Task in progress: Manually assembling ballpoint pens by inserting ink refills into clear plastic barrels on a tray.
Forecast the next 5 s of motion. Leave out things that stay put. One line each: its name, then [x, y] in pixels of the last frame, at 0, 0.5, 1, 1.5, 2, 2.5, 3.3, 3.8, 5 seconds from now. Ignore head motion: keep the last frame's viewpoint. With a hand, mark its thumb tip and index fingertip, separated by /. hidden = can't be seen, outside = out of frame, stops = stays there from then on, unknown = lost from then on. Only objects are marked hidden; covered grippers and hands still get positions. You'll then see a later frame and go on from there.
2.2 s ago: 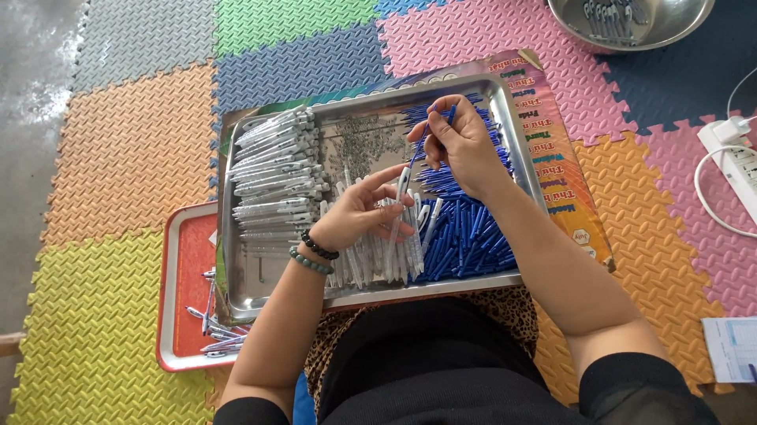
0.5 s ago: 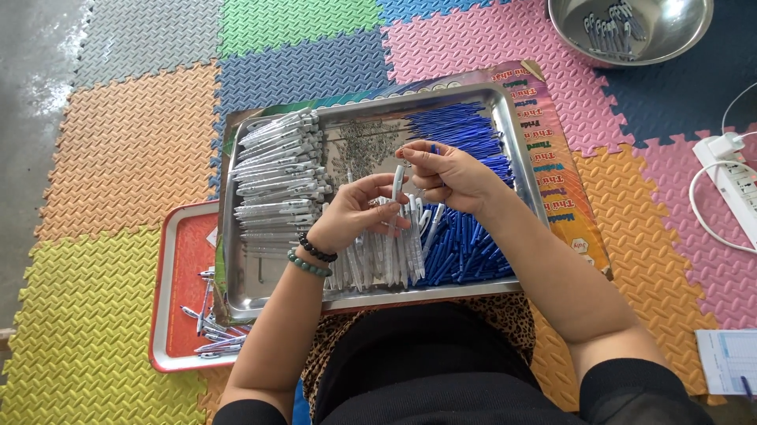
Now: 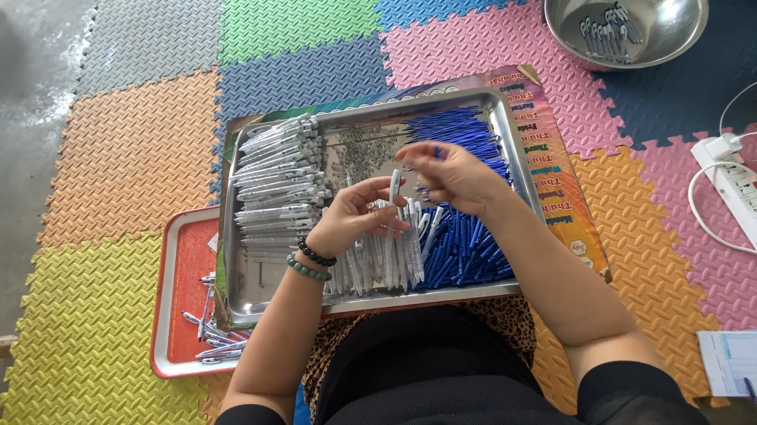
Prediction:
clear pen barrel with white clip: [393, 203] [402, 234] [402, 237] [393, 217] [393, 210] [400, 211] [391, 207] [397, 217] [394, 210]
blue plastic pen tube: [438, 153] [429, 154] [420, 155] [411, 157] [440, 137] [417, 156] [413, 164] [418, 166] [400, 184]
left hand: [394, 208]/[398, 181] [402, 239]/[420, 196] [402, 240]/[419, 201] [391, 222]/[403, 180] [392, 213]/[400, 181] [399, 219]/[406, 190] [389, 211]/[392, 170] [393, 222]/[403, 183] [392, 214]/[398, 181]
right hand: [412, 158]/[406, 153] [482, 102]/[456, 120] [474, 106]/[448, 125] [423, 138]/[400, 135] [428, 135]/[414, 132] [408, 165]/[408, 141] [418, 167]/[408, 161] [417, 168]/[407, 151] [404, 171]/[400, 171]

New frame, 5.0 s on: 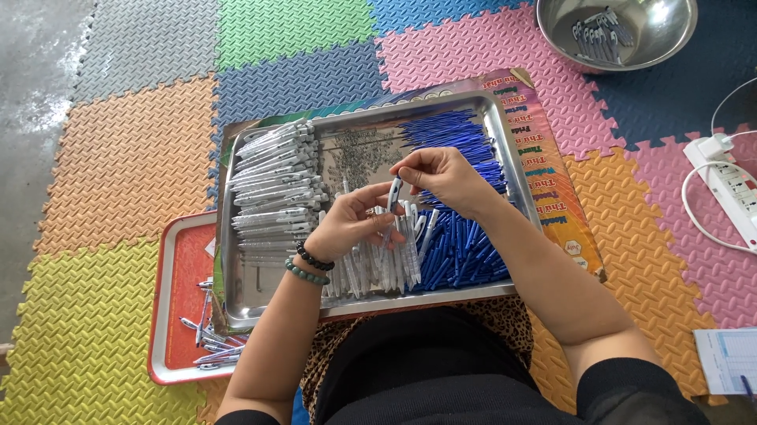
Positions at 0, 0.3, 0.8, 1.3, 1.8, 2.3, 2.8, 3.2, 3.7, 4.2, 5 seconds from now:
clear pen barrel with white clip: [390, 211] [390, 212] [390, 212] [241, 204] [200, 331] hidden hidden hidden hidden hidden hidden
clear pen barrel with white clip: hidden hidden hidden hidden hidden hidden [351, 242] [335, 204] [394, 197] [393, 198] [384, 198]
left hand: [389, 216]/[394, 183] [389, 217]/[395, 185] [388, 216]/[395, 183] [249, 199]/[241, 184] [205, 319]/[187, 318] [284, 233]/[285, 221] [353, 237]/[353, 244] [350, 191]/[357, 179] [388, 178]/[395, 168] [388, 180]/[393, 167] [378, 180]/[382, 160]
right hand: [400, 173]/[396, 172] [401, 176]/[398, 177] [401, 173]/[393, 172] [403, 172]/[400, 174] [402, 168]/[404, 168] [415, 160]/[411, 160] [419, 158]/[412, 155] [420, 152]/[416, 147] [404, 159]/[409, 152] [401, 171]/[404, 165] [440, 150]/[441, 150]

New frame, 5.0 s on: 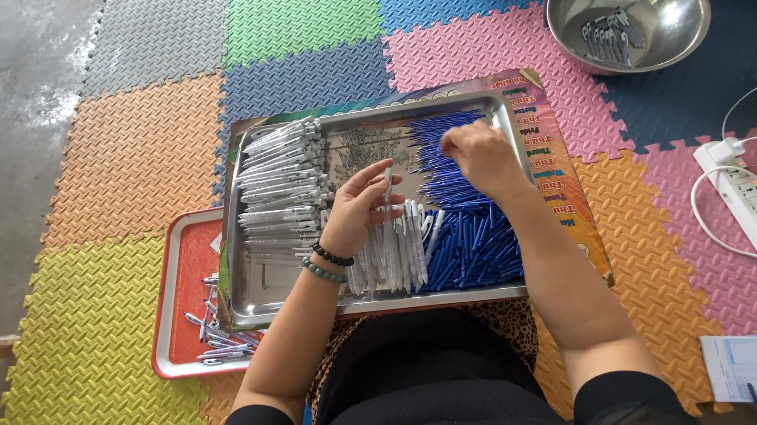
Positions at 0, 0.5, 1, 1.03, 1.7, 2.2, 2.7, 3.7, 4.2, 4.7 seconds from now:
clear pen barrel with white clip: [388, 198] [399, 208] [406, 217] [405, 217] [386, 197] [383, 195] [380, 193] [377, 191] [382, 196] [392, 200]
thin blue ink refill: hidden [419, 172] [406, 216] [405, 217] hidden hidden hidden hidden hidden hidden
pile of blue plastic pen tubes: [470, 248] [470, 248] [470, 248] [470, 248] [477, 240] [468, 214] [463, 199] [450, 205] stops
blue plastic pen tube: hidden hidden hidden hidden hidden hidden hidden [448, 269] [405, 114] [401, 138]
left hand: [383, 181]/[387, 161] [399, 193]/[407, 175] [403, 200]/[414, 183] [403, 201]/[413, 180] [377, 177]/[383, 153] [374, 174]/[379, 150] [374, 172]/[379, 148] [370, 171]/[374, 146] [371, 181]/[377, 150] [387, 187]/[394, 165]
right hand: [446, 152]/[446, 151] [422, 164]/[418, 161] [415, 187]/[405, 173] [417, 183]/[407, 165] [445, 288]/[424, 267] [428, 251]/[412, 233] [421, 235]/[406, 204] [445, 261]/[456, 252] [413, 114]/[407, 106] [398, 134]/[409, 115]

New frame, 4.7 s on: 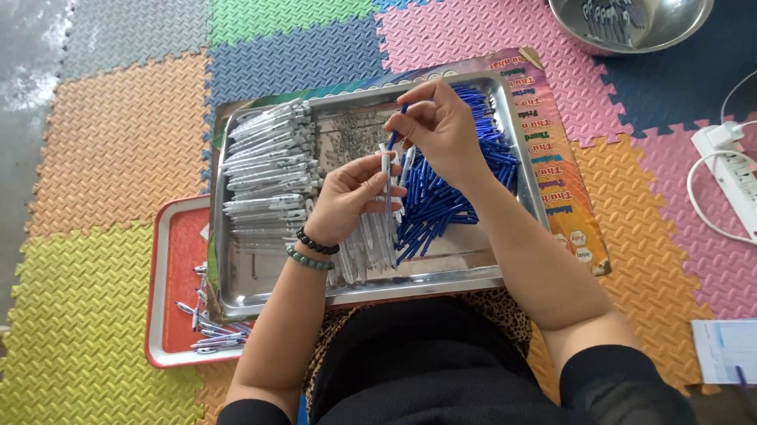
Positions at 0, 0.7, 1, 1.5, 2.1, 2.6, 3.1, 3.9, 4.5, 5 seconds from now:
clear pen barrel with white clip: [387, 191] [388, 195] [385, 191] [383, 192] [384, 193] [372, 181] [143, 282] hidden hidden hidden
blue plastic pen tube: [396, 128] [388, 144] [383, 152] [382, 163] [383, 164] [370, 153] hidden hidden hidden hidden
clear pen barrel with white clip: hidden hidden hidden hidden hidden hidden hidden [313, 236] [313, 227] [385, 173]
left hand: [382, 178]/[389, 155] [382, 174]/[390, 159] [379, 170]/[387, 155] [374, 170]/[383, 158] [374, 172]/[384, 159] [364, 165]/[371, 146] [133, 256]/[117, 247] [235, 229]/[229, 217] [314, 240]/[311, 221] [383, 183]/[381, 157]
right hand: [393, 123]/[404, 103] [386, 126]/[383, 125] [382, 132]/[381, 137] [380, 145]/[383, 149] [381, 147]/[386, 150] [386, 129]/[383, 129] [395, 138]/[391, 136] [397, 134]/[396, 133] [395, 134]/[392, 128] [394, 120]/[393, 113]

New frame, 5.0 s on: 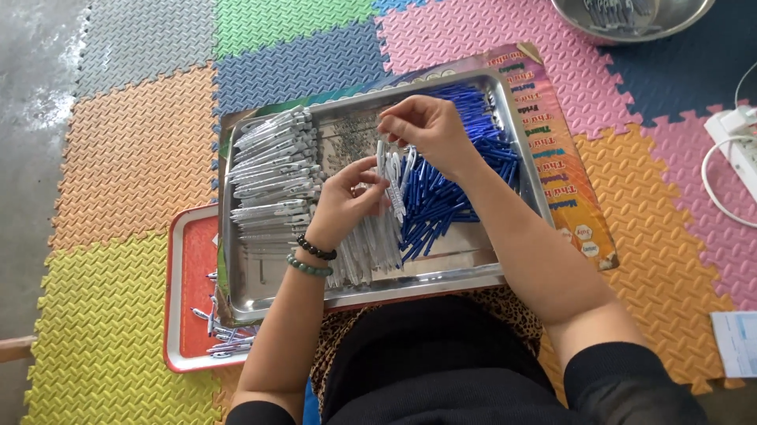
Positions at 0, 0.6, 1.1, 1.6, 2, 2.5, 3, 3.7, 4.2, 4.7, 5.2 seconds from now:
clear pen barrel with white clip: [382, 175] [376, 180] [370, 180] [374, 183] [376, 184] [378, 189] [364, 186] [368, 185] [378, 191] stops
thin blue ink refill: hidden hidden hidden [409, 117] [395, 140] [387, 145] [359, 162] hidden hidden hidden hidden
blue plastic pen tube: hidden hidden hidden hidden hidden hidden [427, 149] [411, 137] [389, 128] [381, 137] [377, 152]
left hand: [380, 184]/[377, 159] [375, 190]/[373, 161] [370, 190]/[368, 161] [373, 194]/[371, 165] [373, 196]/[375, 168] [375, 201]/[379, 172] [363, 187]/[350, 146] [368, 195]/[354, 145] [373, 204]/[370, 159] [376, 204]/[376, 165] [378, 203]/[376, 167]
right hand: [384, 121]/[384, 115] [378, 142]/[378, 138] [443, 143]/[444, 140] [415, 115]/[415, 115] [402, 129]/[401, 129] [394, 134]/[382, 127] [429, 148]/[428, 141] [403, 119]/[396, 112] [387, 135]/[384, 129] [378, 143]/[380, 113] [373, 149]/[372, 137]

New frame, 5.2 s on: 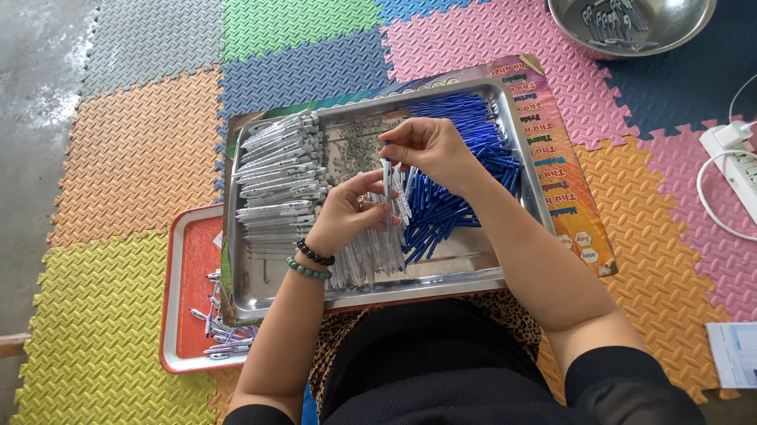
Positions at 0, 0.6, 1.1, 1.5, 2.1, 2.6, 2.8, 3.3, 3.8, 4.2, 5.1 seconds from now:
clear pen barrel with white clip: [387, 195] [390, 195] [390, 196] [261, 185] [210, 317] hidden hidden hidden hidden hidden hidden
blue plastic pen tube: [387, 155] [388, 171] [389, 171] hidden hidden hidden hidden hidden hidden hidden hidden
clear pen barrel with white clip: hidden hidden hidden hidden hidden [323, 243] [329, 238] [383, 180] [390, 187] [390, 189] [392, 194]
left hand: [385, 205]/[384, 170] [390, 205]/[387, 171] [389, 205]/[389, 172] [277, 187]/[259, 160] [219, 315]/[199, 313] [292, 227]/[283, 214] [354, 235]/[333, 223] [379, 178]/[376, 144] [391, 185]/[381, 154] [390, 185]/[382, 155] [395, 191]/[389, 159]
right hand: [383, 151]/[383, 139] [388, 155]/[386, 154] [388, 154]/[387, 156] [405, 142]/[408, 142] [404, 152]/[408, 151] [408, 138]/[403, 136] [405, 140]/[396, 135] [392, 139]/[394, 126] [388, 150]/[390, 142] [392, 156]/[393, 159] [441, 129]/[450, 115]

